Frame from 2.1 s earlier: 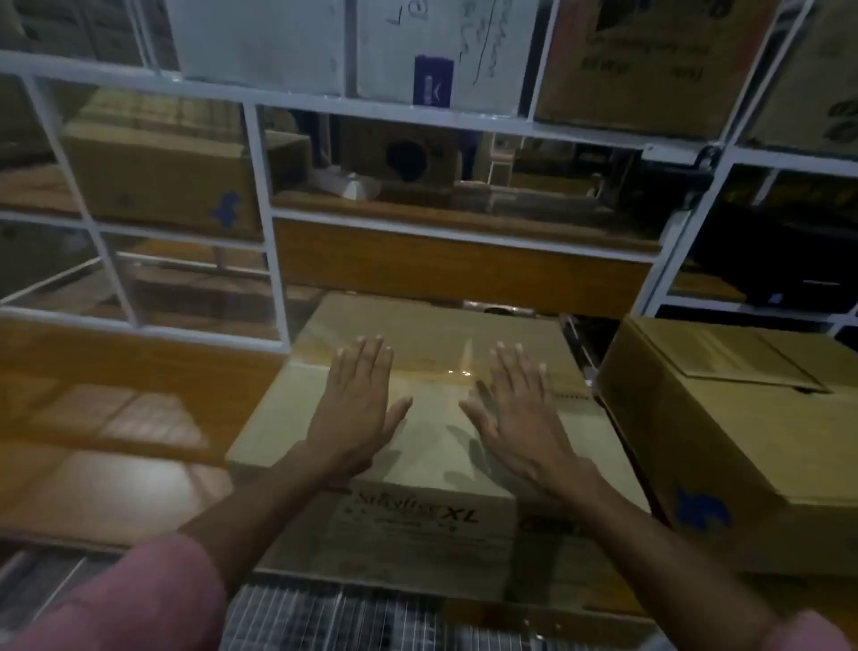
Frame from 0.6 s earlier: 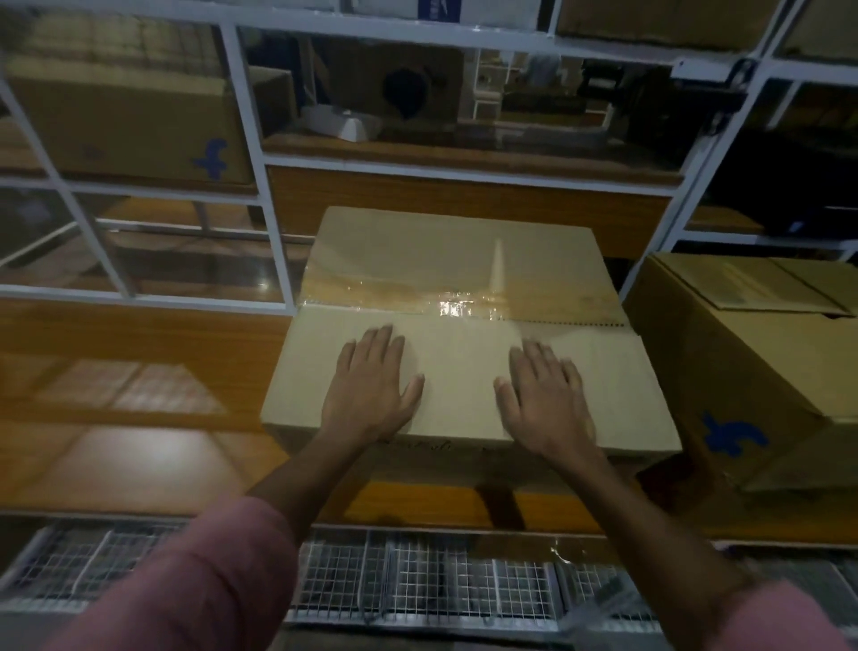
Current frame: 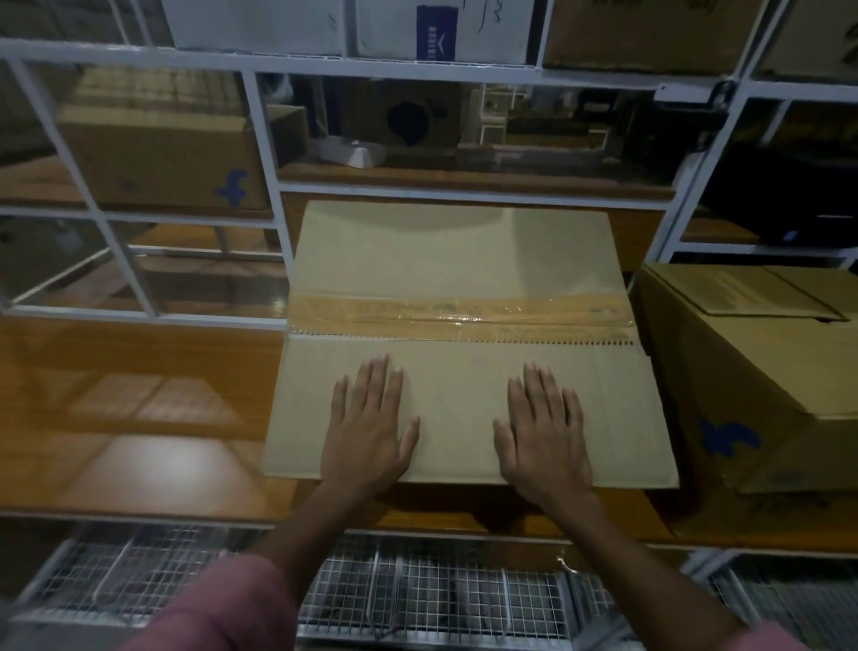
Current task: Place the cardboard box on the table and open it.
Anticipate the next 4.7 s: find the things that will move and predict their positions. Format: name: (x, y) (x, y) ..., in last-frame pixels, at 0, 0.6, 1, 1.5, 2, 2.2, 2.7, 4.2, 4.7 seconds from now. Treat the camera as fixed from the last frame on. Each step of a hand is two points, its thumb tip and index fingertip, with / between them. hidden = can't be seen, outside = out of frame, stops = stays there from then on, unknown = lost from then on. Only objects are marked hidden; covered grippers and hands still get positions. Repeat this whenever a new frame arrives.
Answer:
large tan cardboard box: (463, 349) (455, 323) (454, 320) (456, 341) (456, 360) (459, 363) (461, 358) (441, 412) (435, 395)
left hand: (414, 418)/(394, 368) (414, 423)/(390, 376) (411, 434)/(390, 383) (415, 392)/(398, 337) (422, 281)/(397, 280) (415, 247)/(391, 273) (405, 273)/(389, 282) (380, 424)/(362, 412) (372, 383)/(358, 380)
right hand: (502, 422)/(518, 380) (477, 428)/(498, 388) (451, 393)/(453, 350) (470, 416)/(459, 359) (504, 280)/(506, 279) (510, 244)/(516, 253) (520, 289)/(531, 264) (478, 424)/(482, 416) (453, 384)/(458, 375)

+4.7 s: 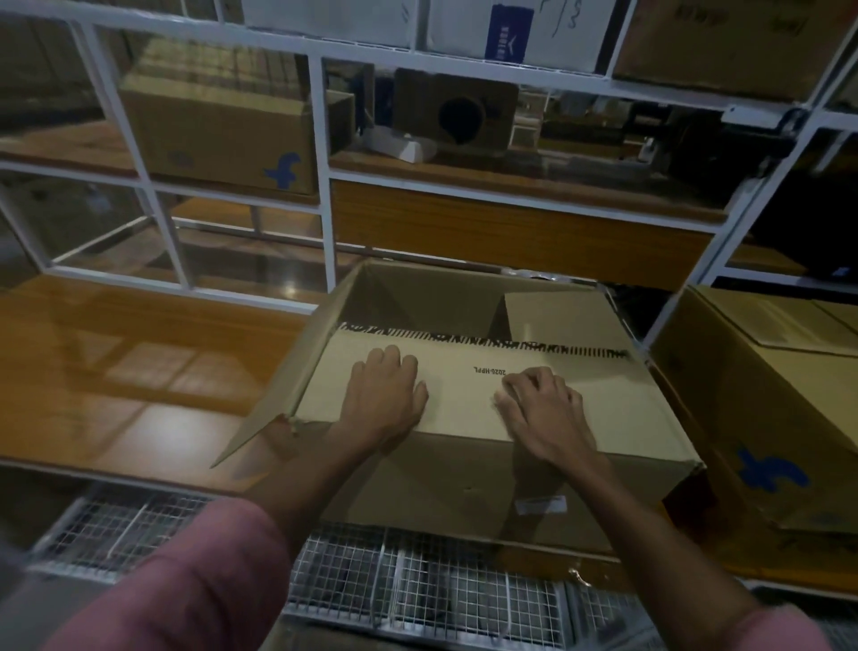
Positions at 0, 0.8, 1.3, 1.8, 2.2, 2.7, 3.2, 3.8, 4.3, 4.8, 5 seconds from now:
large tan cardboard box: (483, 400) (481, 385) (481, 387) (483, 407) (491, 409) (474, 421) (455, 399) (413, 407) (406, 421) (396, 430) (390, 428)
left hand: (422, 381)/(406, 377) (337, 336)/(337, 329) (359, 317)/(349, 295) (442, 262)/(423, 272) (454, 395)/(448, 397) (442, 450)/(423, 431) (415, 440)/(402, 428) (362, 449)/(346, 440) (478, 454)/(458, 445) (453, 449)/(433, 461) (454, 450)/(435, 464)
right hand: (503, 391)/(505, 381) (446, 364)/(453, 352) (459, 300)/(466, 304) (498, 265)/(499, 283) (491, 406)/(480, 400) (495, 468)/(484, 427) (475, 459)/(470, 441) (422, 475)/(440, 430) (499, 440)/(518, 400) (538, 439)/(571, 402) (563, 445)/(584, 414)

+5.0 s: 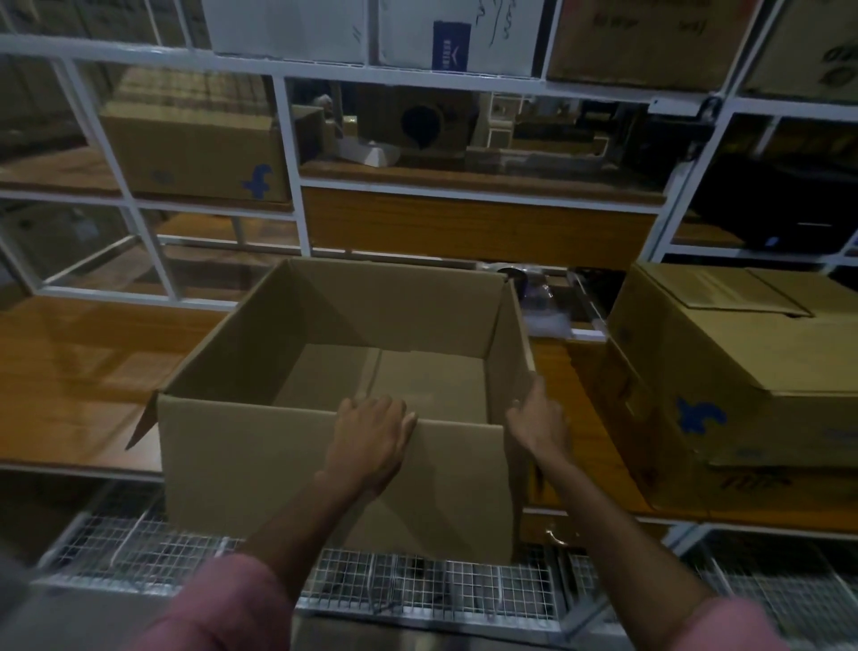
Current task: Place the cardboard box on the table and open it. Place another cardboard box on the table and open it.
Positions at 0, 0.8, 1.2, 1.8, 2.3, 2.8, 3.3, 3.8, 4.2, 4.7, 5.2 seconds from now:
large tan cardboard box: (359, 400) (365, 400) (393, 398) (408, 403) (408, 398) (408, 385) (372, 386) stops
yellow-brown Flipkart cardboard box: (744, 360) (744, 360) (744, 360) (744, 360) (744, 360) (744, 360) (744, 360) (744, 360) (836, 355) (823, 361) (793, 349)
left hand: (411, 410)/(398, 425) (424, 424)/(401, 423) (442, 442)/(438, 417) (463, 445)/(460, 425) (462, 440)/(459, 422) (460, 427)/(459, 410) (545, 399)/(526, 361) (641, 362)/(623, 308) (722, 328)/(694, 285) (749, 306)/(711, 288) (713, 289)/(679, 273)
right hand: (512, 403)/(531, 375) (474, 455)/(500, 434) (517, 450)/(538, 439) (535, 452)/(559, 439) (535, 447)/(558, 427) (529, 437)/(550, 419) (555, 392)/(572, 355) (652, 349)/(674, 310) (767, 315)/(784, 298) (834, 315)/(837, 308) (831, 293)/(826, 289)

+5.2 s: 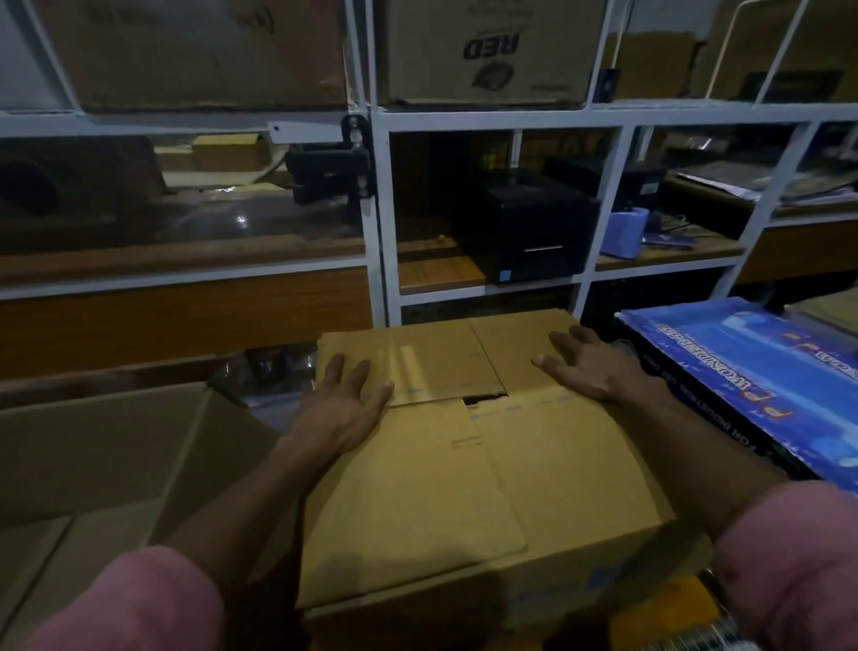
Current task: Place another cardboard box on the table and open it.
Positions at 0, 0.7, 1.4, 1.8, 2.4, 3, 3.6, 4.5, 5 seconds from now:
yellow-brown Flipkart cardboard box: (489, 456) (462, 392) (392, 442) (407, 389) (433, 436) (469, 546) (479, 524) (475, 508) outside
left hand: (388, 383)/(365, 356) (354, 333)/(304, 247) (288, 347)/(211, 205) (286, 359)/(237, 249) (267, 491)/(226, 483) (354, 610)/(342, 532) (493, 627)/(486, 556) (355, 488)/(334, 450) (281, 349)/(271, 393)
right hand: (535, 355)/(551, 335) (582, 315)/(632, 252) (554, 351)/(634, 210) (588, 350)/(652, 263) (645, 456)/(680, 441) (541, 545)/(552, 519) (464, 481)/(459, 425) (395, 452)/(414, 427) (440, 348)/(474, 398)

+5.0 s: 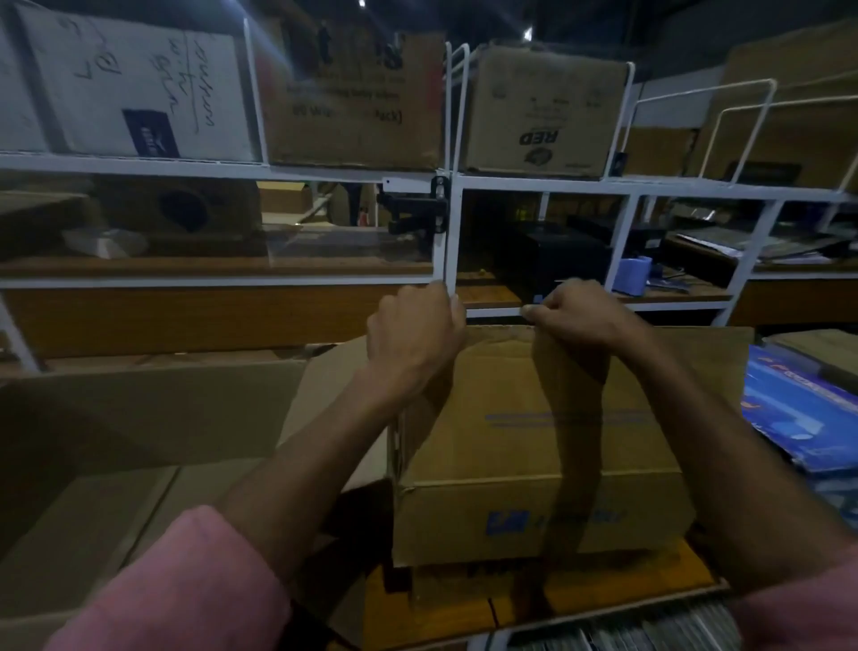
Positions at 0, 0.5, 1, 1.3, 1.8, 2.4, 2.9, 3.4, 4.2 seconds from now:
yellow-brown Flipkart cardboard box: (543, 443) (523, 462) (509, 464) (523, 469) (538, 479) (539, 467) (537, 471) (538, 511) (509, 439)
left hand: (453, 290)/(440, 316) (506, 429)/(486, 449) (466, 504)/(461, 477) (482, 484)/(459, 479) (582, 467)/(560, 468) (579, 465)/(558, 462) (548, 504)/(520, 490) (531, 489)/(507, 487) (496, 364)/(480, 323)
right hand: (523, 307)/(543, 335) (536, 440)/(535, 436) (519, 492)/(515, 488) (510, 447)/(525, 440) (614, 416)/(640, 382) (621, 433)/(624, 459) (584, 498)/(576, 492) (576, 480)/(583, 512) (500, 362)/(512, 318)

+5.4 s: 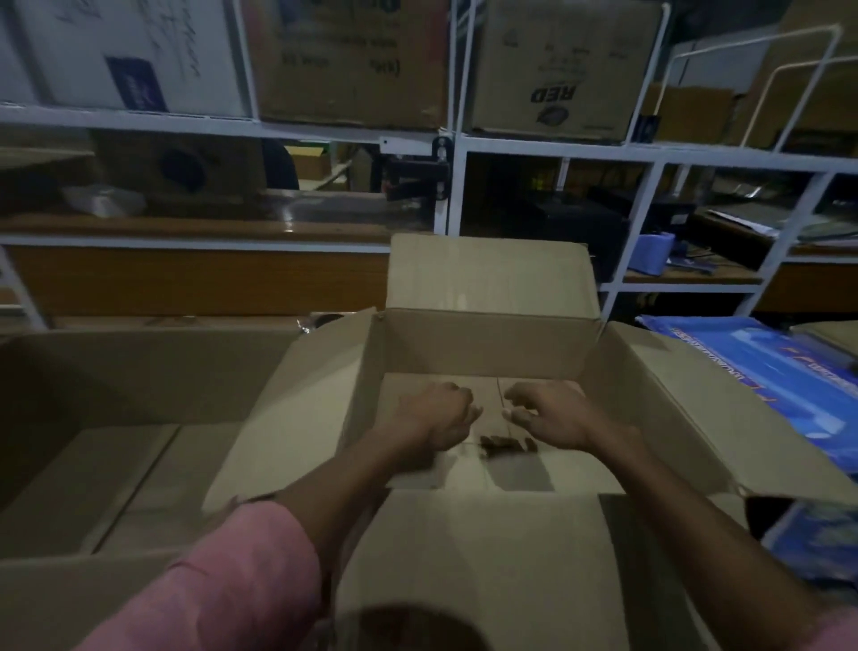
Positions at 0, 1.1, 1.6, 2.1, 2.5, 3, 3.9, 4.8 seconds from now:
yellow-brown Flipkart cardboard box: (496, 443) (518, 466) (515, 449) (527, 400) (413, 358) outside outside outside
left hand: (477, 405)/(461, 408) (444, 560)/(402, 461) (438, 556)/(406, 447) (400, 515)/(381, 454) (246, 515)/(190, 459) outside outside outside
right hand: (505, 409)/(508, 396) (623, 549)/(669, 470) (620, 547)/(643, 457) (656, 534)/(702, 490) (569, 489)/(619, 437) (185, 485)/(247, 422) (54, 414)/(110, 380) (76, 390)/(130, 352)

